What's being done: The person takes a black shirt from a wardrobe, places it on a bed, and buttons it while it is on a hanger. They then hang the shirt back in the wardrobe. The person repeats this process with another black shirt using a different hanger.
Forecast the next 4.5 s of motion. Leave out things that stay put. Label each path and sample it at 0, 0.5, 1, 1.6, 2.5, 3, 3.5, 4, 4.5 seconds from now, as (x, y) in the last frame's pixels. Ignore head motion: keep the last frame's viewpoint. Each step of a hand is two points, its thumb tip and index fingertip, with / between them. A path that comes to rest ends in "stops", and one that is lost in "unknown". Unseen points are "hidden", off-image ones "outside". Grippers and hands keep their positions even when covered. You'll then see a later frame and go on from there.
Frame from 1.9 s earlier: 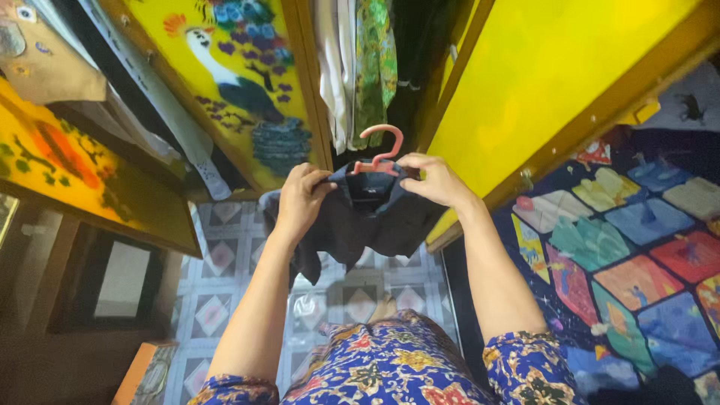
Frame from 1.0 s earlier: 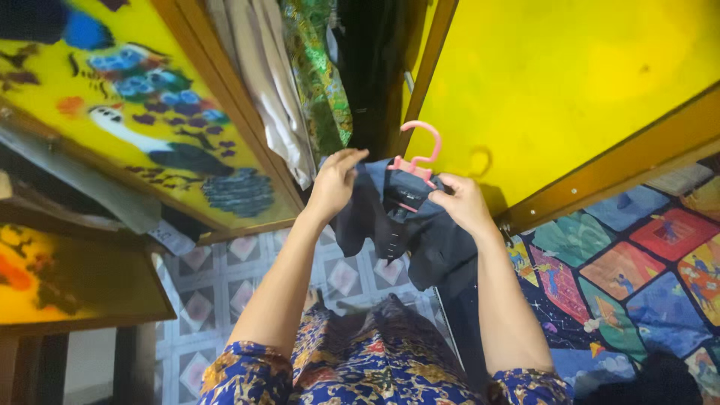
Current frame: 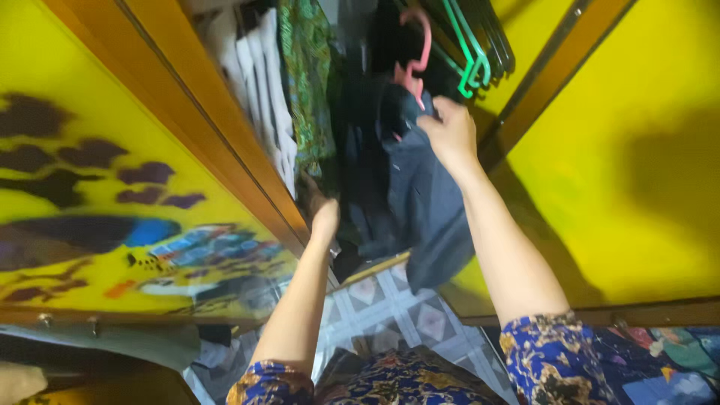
dark grey button-up shirt: (419, 186) (377, 140) (363, 150) (340, 141) (347, 84) (347, 84) (347, 84) hidden hidden
pink plastic hanger: (409, 77) (363, 3) hidden hidden hidden hidden hidden hidden hidden
left hand: (336, 192)/(300, 175) (329, 192)/(317, 176) (335, 187)/(320, 173) (343, 201)/(320, 175) (405, 227)/(413, 202) (529, 278)/(543, 253) outside outside outside
right hand: (421, 117)/(435, 119) (358, 25)/(370, 22) (347, 59)/(355, 21) (320, 128)/(324, 78) (456, 214)/(478, 181) (609, 334)/(648, 310) outside outside outside

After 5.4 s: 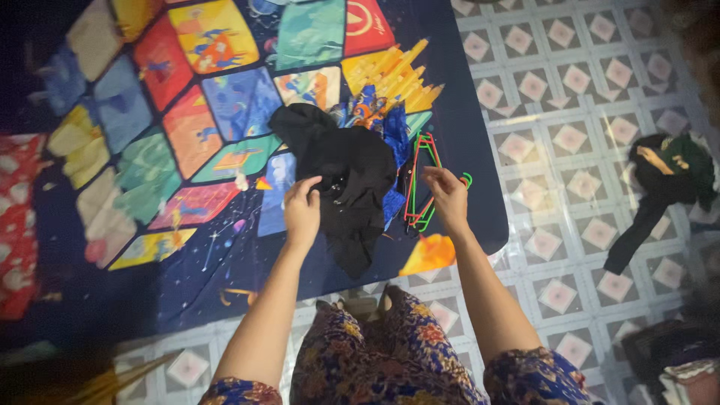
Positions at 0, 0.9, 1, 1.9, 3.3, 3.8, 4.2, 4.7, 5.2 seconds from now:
black button-up shirt: (349, 186) (349, 186) (328, 182) (337, 206) (315, 208) (299, 209) (301, 207) (287, 210) (292, 225)
red plastic hanger: (425, 178) (425, 178) (435, 175) (388, 162) (368, 181) (324, 126) (322, 136) (254, 146) (245, 179)
left hand: (316, 191)/(318, 178) (288, 191)/(266, 163) (290, 190)/(268, 171) (312, 182)/(304, 181) (251, 209)/(253, 188) (237, 205)/(228, 196) (242, 210)/(229, 199) (188, 241)/(174, 227) (184, 263)/(174, 245)
right hand: (428, 177)/(425, 169) (426, 207)/(435, 197) (430, 206)/(437, 197) (398, 169)/(396, 171) (357, 190)/(354, 184) (390, 157)/(392, 159) (314, 202)/(331, 188) (355, 168)/(354, 160) (359, 155)/(357, 149)

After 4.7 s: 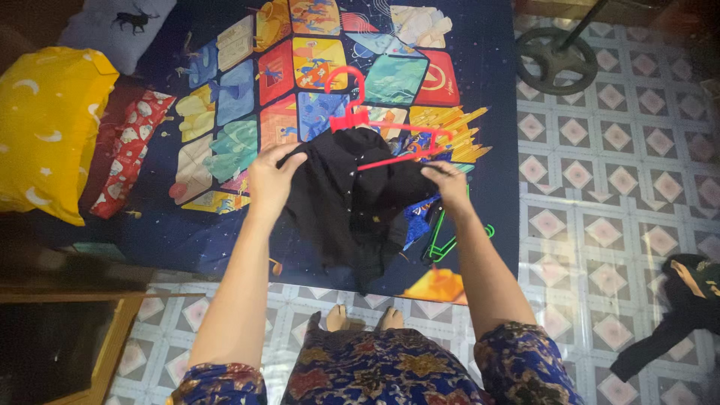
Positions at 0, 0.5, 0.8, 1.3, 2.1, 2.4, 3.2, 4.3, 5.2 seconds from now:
black button-up shirt: (349, 197) (350, 210) (349, 209) (349, 214) (321, 216) (297, 231) (212, 279) (178, 328) (181, 316)
red plastic hanger: (358, 126) (344, 145) (336, 143) (354, 149) (318, 158) (264, 166) (193, 211) (162, 247) (169, 245)
left hand: (304, 155)/(298, 143) (289, 173)/(290, 157) (288, 178)/(287, 164) (321, 189)/(313, 181) (285, 190)/(274, 188) (277, 230)/(259, 200) (182, 264)/(174, 265) (166, 295)/(155, 290) (171, 292)/(161, 283)
right hand: (425, 174)/(426, 168) (438, 156)/(438, 151) (414, 157)/(415, 153) (362, 175)/(365, 167) (327, 190)/(327, 181) (292, 207)/(289, 203) (251, 230)/(242, 226) (187, 281)/(157, 266) (183, 285)/(164, 278)

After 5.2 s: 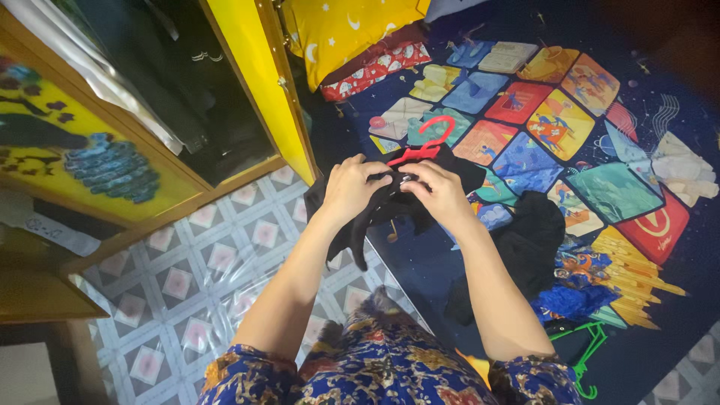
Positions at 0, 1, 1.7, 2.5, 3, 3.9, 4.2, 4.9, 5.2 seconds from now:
black button-up shirt: (380, 200) (385, 200) (386, 197) (390, 202) (394, 205) (392, 202) (394, 196) (385, 178) (378, 184)
red plastic hanger: (421, 153) (424, 151) (421, 145) (428, 155) (430, 157) (429, 152) (415, 145) (378, 122) (375, 124)
left hand: (389, 180)/(389, 169) (393, 179)/(391, 171) (390, 173)/(388, 167) (392, 180)/(393, 172) (395, 181)/(395, 173) (394, 181)/(395, 172) (383, 178)/(366, 134) (363, 158)/(353, 165) (363, 154)/(362, 159)
right hand: (405, 185)/(403, 169) (407, 186)/(407, 170) (408, 184)/(408, 175) (405, 189)/(409, 170) (408, 191)/(410, 176) (408, 183)/(410, 172) (438, 174)/(443, 165) (392, 186)/(396, 171) (389, 190)/(396, 177)

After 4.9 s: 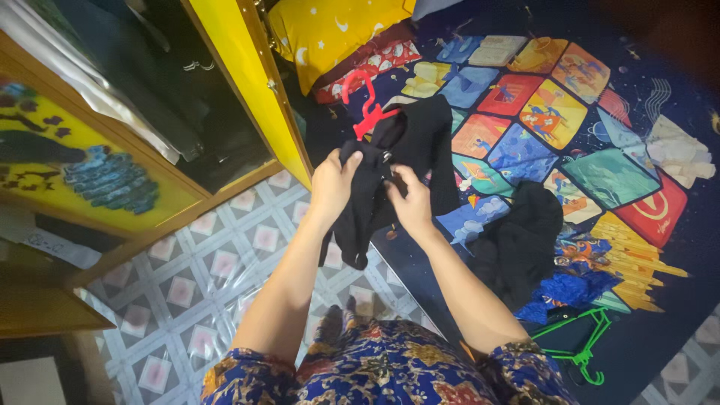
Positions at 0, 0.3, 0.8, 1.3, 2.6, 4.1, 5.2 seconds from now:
black button-up shirt: (380, 174) (373, 181) (371, 187) (371, 180) (371, 190) (373, 200) (368, 165)
red plastic hanger: (372, 117) (370, 119) (365, 123) (374, 129) (383, 135) (386, 143) (377, 92)
left hand: (357, 155)/(347, 161) (357, 151)/(356, 155) (367, 169)/(368, 160) (372, 174)/(366, 167) (373, 179)/(371, 170) (344, 170)/(330, 163) (335, 136)/(323, 137)
right hand: (386, 182)/(391, 167) (383, 187)/(391, 174) (386, 182)/(389, 173) (385, 179)/(386, 178) (386, 182)/(389, 180) (419, 157)/(421, 132) (385, 166)/(397, 160)

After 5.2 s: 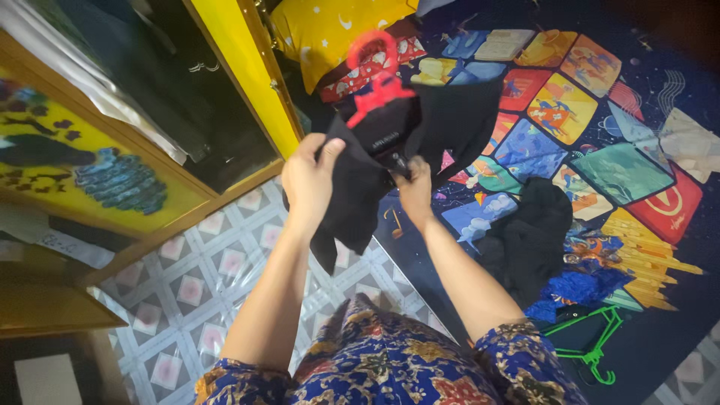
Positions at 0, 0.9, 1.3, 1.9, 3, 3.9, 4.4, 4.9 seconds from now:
black button-up shirt: (374, 169) (373, 166) (366, 168) (364, 171) (377, 186) (379, 199) stops
red plastic hanger: (380, 97) (371, 89) (352, 93) (343, 89) (389, 122) (406, 134) (396, 140) (406, 131)
left hand: (339, 141)/(328, 143) (335, 142)/(330, 145) (322, 142)/(317, 140) (338, 156)/(334, 126) (375, 180)/(369, 178) (384, 189)/(382, 181) (380, 203)/(373, 185) (372, 172)/(362, 175)
right hand: (392, 170)/(403, 164) (398, 186)/(390, 169) (383, 192)/(381, 173) (381, 191)/(384, 186) (397, 194)/(392, 182) (395, 194)/(395, 179) (405, 182)/(403, 172) (399, 189)/(396, 169)

